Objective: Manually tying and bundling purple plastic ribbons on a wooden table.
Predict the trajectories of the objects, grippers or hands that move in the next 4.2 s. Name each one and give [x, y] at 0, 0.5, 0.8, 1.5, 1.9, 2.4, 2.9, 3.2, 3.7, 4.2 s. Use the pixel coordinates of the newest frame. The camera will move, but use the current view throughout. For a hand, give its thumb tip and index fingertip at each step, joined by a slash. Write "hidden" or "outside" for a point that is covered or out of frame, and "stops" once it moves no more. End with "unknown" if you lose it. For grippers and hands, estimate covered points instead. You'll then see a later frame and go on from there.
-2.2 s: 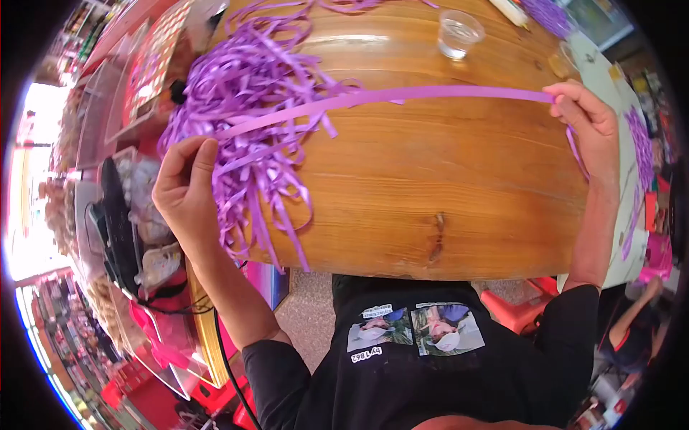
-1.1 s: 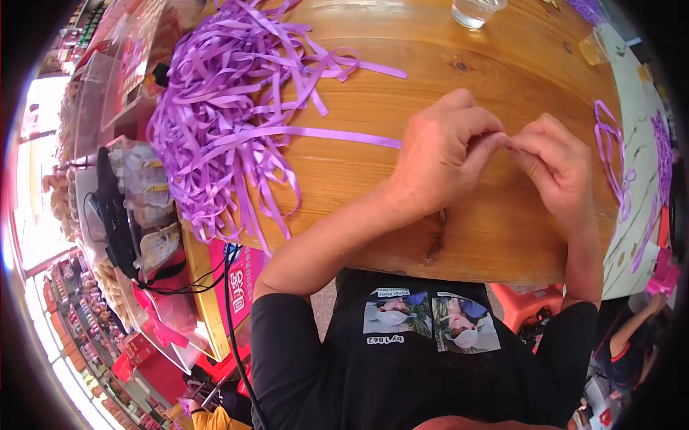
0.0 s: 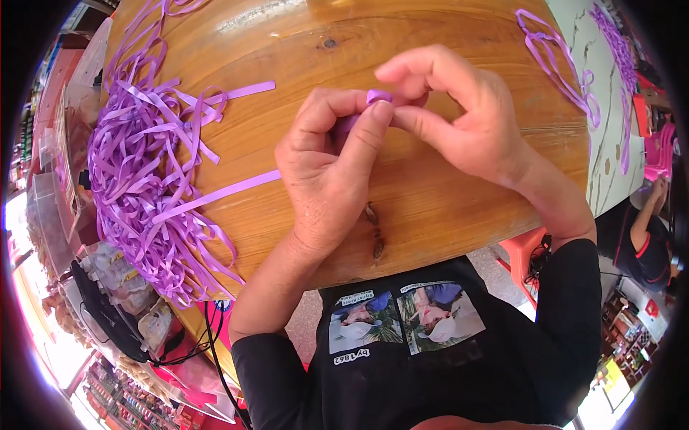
left hand: [382, 111]/[378, 104] [377, 114]/[379, 106] [379, 114]/[376, 108] [382, 120]/[372, 104] [355, 115]/[358, 102] [360, 101]/[371, 94] [370, 110]/[379, 101] [367, 112]/[377, 98] [375, 119]/[374, 106] [377, 117]/[380, 109]
right hand: [399, 109]/[386, 77] [412, 119]/[386, 92] [406, 86]/[392, 60] [400, 103]/[399, 104] [392, 104]/[385, 93] [400, 108]/[389, 89] [406, 108]/[400, 89] [405, 118]/[396, 88] [406, 115]/[403, 99] [416, 111]/[407, 106]

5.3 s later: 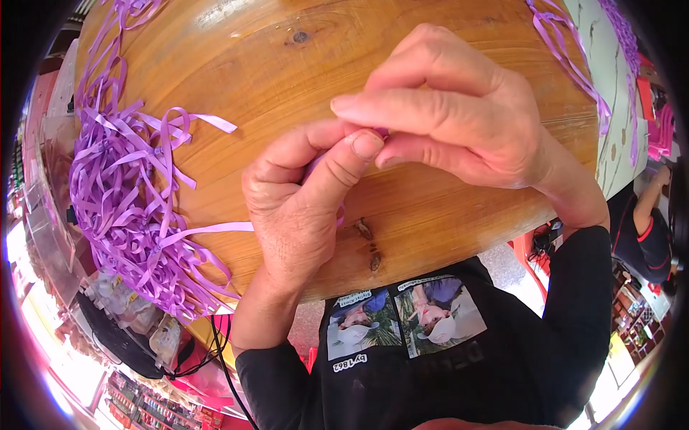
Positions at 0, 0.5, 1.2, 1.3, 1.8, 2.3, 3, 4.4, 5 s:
purple ribbon strand: [239, 227] [292, 184] [337, 211] [401, 161] [355, 148] [378, 141] [338, 108] [262, 154] [261, 153]
left hand: [367, 146]/[365, 124] [353, 144]/[347, 135] [324, 148]/[323, 137] [346, 173]/[354, 167] [46, 301]/[47, 282] [294, 125]/[223, 67] [319, 110]/[312, 57] [395, 107]/[386, 87] [394, 115]/[393, 102]
right hand: [391, 152]/[359, 103] [394, 141]/[375, 108] [371, 147]/[333, 91] [345, 207]/[277, 157] [488, 95]/[470, 76] [442, 106]/[409, 88] [448, 100]/[427, 87] [427, 104]/[407, 88] [427, 112]/[407, 90]

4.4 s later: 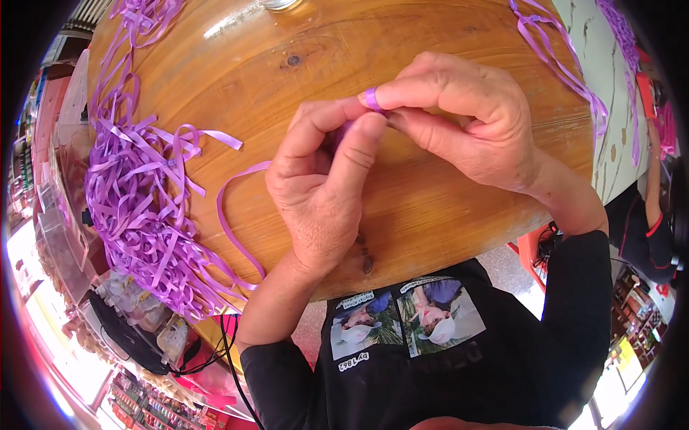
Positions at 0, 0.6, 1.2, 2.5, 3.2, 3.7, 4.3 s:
purple ribbon strand: [258, 168] [258, 167] [239, 168] [240, 162] [245, 157] [237, 158] [242, 156]
left hand: [373, 123]/[364, 106] [371, 131]/[370, 120] [362, 123]/[360, 111] [345, 125]/[338, 105] [336, 119]/[339, 101] [331, 120]/[335, 102] [349, 122]/[352, 104]
right hand: [401, 119]/[379, 107] [403, 126]/[380, 108] [399, 102]/[375, 80] [374, 106]/[374, 101] [376, 109]/[369, 101] [380, 108]/[364, 95] [392, 109]/[387, 103]

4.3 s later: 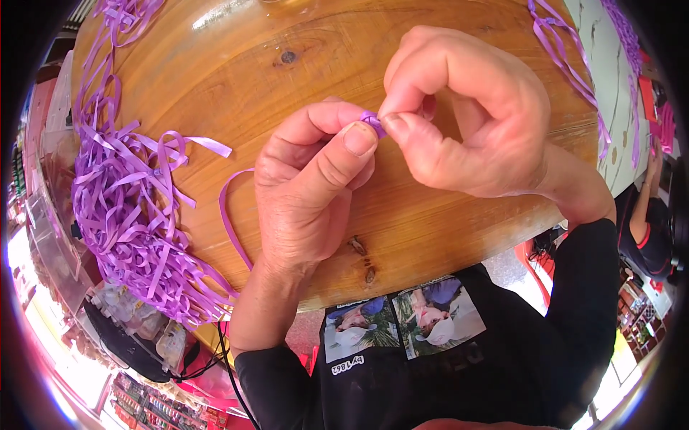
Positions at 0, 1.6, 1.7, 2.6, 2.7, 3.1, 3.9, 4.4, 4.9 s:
purple ribbon strand: [235, 176] [217, 177] [214, 173] [250, 140] [245, 138] [243, 138] [279, 112] [262, 126] [252, 128]
left hand: [358, 135]/[361, 113] [356, 132]/[357, 113] [350, 130]/[349, 113] [286, 107]/[281, 105] [282, 104]/[278, 104] [275, 110]/[269, 103] [266, 106]/[254, 93] [296, 107]/[281, 91] [280, 102]/[275, 89]
right hand: [406, 120]/[404, 116] [410, 109]/[392, 74] [419, 89]/[404, 53] outside outside [289, 21]/[258, 14] [319, 126]/[269, 114] [313, 89]/[273, 81] [314, 88]/[310, 69]

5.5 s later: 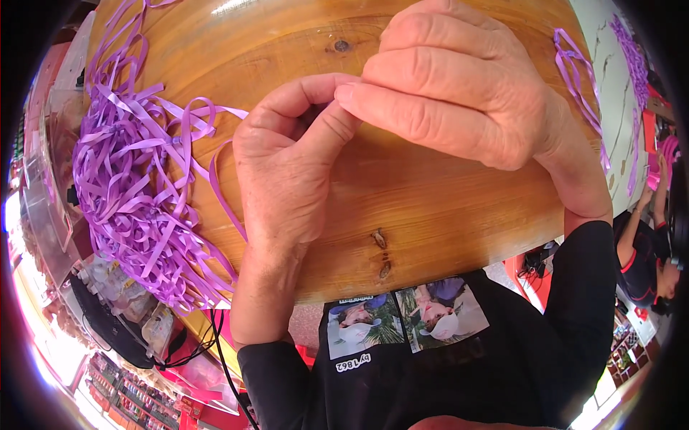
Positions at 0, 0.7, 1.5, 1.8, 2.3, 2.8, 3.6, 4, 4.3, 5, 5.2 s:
purple ribbon strand: [217, 188] [320, 101] [350, 80] [352, 85] [375, 82] [377, 72] [376, 90] [378, 71] [368, 99] [419, 133] [397, 195]
left hand: [356, 97]/[353, 82] [354, 85]/[347, 75] [334, 98]/[340, 76] [329, 93]/[346, 74] [373, 105]/[367, 77] [365, 100]/[358, 83] [358, 103]/[353, 99] [360, 99]/[359, 81] [374, 124]/[371, 99] [425, 223]/[414, 204] [376, 213]/[366, 197]
right hand: [389, 46]/[371, 34] [415, 75]/[403, 51] [398, 72]/[383, 50] [396, 86]/[379, 68] [441, 82]/[434, 66] [445, 56]/[437, 36] [448, 82]/[427, 44] [469, 51]/[458, 27] [594, 27]/[582, 2] [440, 216]/[413, 193] [480, 183]/[475, 160]

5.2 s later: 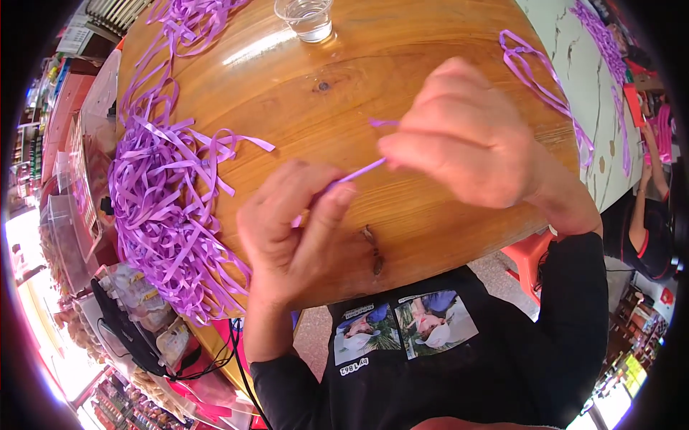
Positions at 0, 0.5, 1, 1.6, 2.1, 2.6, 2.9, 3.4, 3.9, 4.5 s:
purple ribbon strand: [355, 174] [355, 126] [346, 103] [351, 142] [339, 159] [333, 163] [330, 173] [315, 184] [341, 181] [329, 178]
left hand: [345, 192]/[339, 183] [180, 245]/[180, 233] [136, 261]/[142, 247] [151, 209]/[175, 184] [241, 189]/[266, 173] [305, 177]/[321, 179] [353, 186]/[324, 156] [337, 190]/[317, 171] [329, 174]/[320, 158] [299, 178]/[292, 151]
right hand: [417, 158]/[398, 136] [599, 60]/[592, 45] [608, 53]/[603, 40] [588, 39]/[577, 23] [444, 80]/[408, 42] [357, 153]/[335, 131] [353, 172]/[346, 145] [342, 185]/[342, 163] [348, 171]/[326, 152] [349, 166]/[331, 145]

